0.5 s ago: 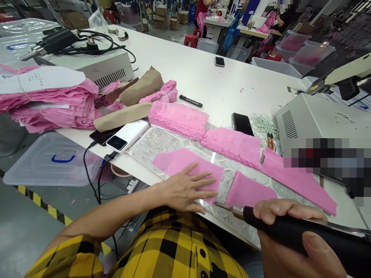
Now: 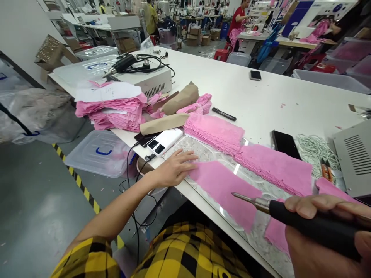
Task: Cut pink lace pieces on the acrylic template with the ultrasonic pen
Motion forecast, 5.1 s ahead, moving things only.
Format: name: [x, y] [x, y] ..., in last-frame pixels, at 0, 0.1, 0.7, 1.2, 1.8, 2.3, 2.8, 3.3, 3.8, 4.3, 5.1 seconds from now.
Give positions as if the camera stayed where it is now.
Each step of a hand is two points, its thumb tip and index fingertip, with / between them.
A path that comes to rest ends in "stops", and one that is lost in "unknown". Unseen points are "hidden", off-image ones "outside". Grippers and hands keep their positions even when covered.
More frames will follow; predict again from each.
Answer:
black ultrasonic pen: [322, 228] [298, 212] [245, 180] [233, 175] [230, 175] [247, 174] [312, 180] [324, 185] [299, 171] [288, 168] [270, 163]
left hand: [187, 169]/[199, 168] [181, 168]/[195, 169] [177, 168]/[196, 168] [180, 168]/[197, 169] [181, 169]/[197, 169] [179, 167]/[195, 167] [193, 169]/[201, 166] [219, 185]/[220, 175] [198, 177]/[201, 170] [191, 177]/[195, 170] [187, 180]/[192, 173]
right hand: [353, 232]/[340, 213] [318, 213]/[311, 197] [239, 173]/[237, 160] [222, 170]/[222, 158] [218, 169]/[219, 159] [232, 165]/[234, 157] [287, 168]/[290, 161] [294, 170]/[300, 163] [267, 157]/[269, 152] [261, 157]/[264, 151] [246, 154]/[250, 150]

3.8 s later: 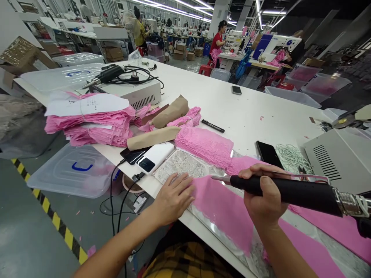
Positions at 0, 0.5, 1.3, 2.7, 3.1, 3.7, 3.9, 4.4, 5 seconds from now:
black ultrasonic pen: [293, 192] [282, 188] [266, 184] [240, 181] [239, 184] [296, 186] [358, 220] outside outside
left hand: [193, 196]/[196, 188] [185, 197]/[190, 189] [181, 202]/[186, 193] [181, 204]/[185, 194] [179, 204]/[185, 196] [177, 201]/[185, 193] [180, 194]/[189, 190] [238, 233]/[242, 225] [254, 254]/[255, 243]
right hand: [261, 176]/[262, 170] [255, 175]/[257, 169] [242, 174]/[245, 169] [216, 171]/[218, 169] [216, 175]/[217, 171] [264, 173]/[264, 169] [322, 200]/[320, 194] [364, 232]/[356, 220] [351, 224]/[351, 218]

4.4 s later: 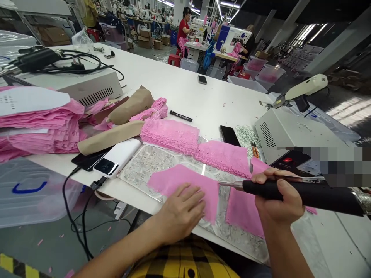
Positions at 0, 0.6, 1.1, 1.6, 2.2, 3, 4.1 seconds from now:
black ultrasonic pen: [301, 194] [304, 193] [298, 188] [277, 181] [265, 174] [272, 170] [312, 204]
left hand: [202, 212]/[206, 203] [216, 225]/[218, 215] [216, 230]/[217, 217] [206, 228]/[206, 215] [206, 230]/[206, 216] [204, 228]/[208, 216] [212, 243]/[217, 223]
right hand: [280, 184]/[276, 176] [274, 180]/[274, 176] [273, 176]/[272, 171] [249, 171]/[250, 167] [241, 164]/[241, 161] [245, 160]/[245, 157] [280, 193]/[278, 187]

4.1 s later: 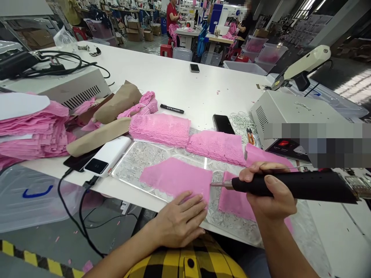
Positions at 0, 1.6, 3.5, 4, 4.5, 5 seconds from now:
black ultrasonic pen: [296, 186] outside hidden hidden hidden hidden
pink lace-backed fabric panel: [177, 179] [177, 179] [177, 179] [177, 179] [179, 196] [181, 193]
pink lace-backed fabric panel: [243, 202] [243, 202] [190, 184] [189, 178] [185, 186] [185, 186]
left hand: [203, 231]/[208, 212] [226, 212]/[231, 206] [168, 164]/[162, 166] [167, 161]/[160, 162] [149, 176]/[150, 177] [144, 187]/[153, 175]
right hand: [265, 178]/[263, 172] outside unknown

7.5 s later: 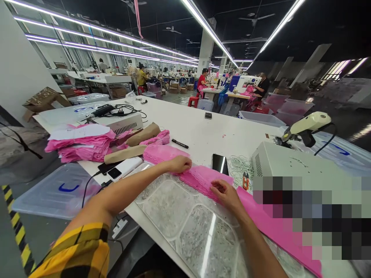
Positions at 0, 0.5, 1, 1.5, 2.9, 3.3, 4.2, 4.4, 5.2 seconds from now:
sheer pink lace piece: hidden hidden [208, 174] [213, 175] [213, 158] [192, 179] [177, 209] [178, 205] [180, 207]
left hand: [192, 172]/[193, 167] [195, 168]/[195, 164] [195, 164]/[195, 162] unknown
right hand: [210, 187]/[210, 185] [207, 186]/[210, 180] [230, 187]/[225, 184] [240, 183]/[236, 179] [233, 158]/[232, 158] [210, 188]/[211, 188] [174, 220]/[174, 225] [171, 225]/[170, 229] [172, 222]/[174, 229]

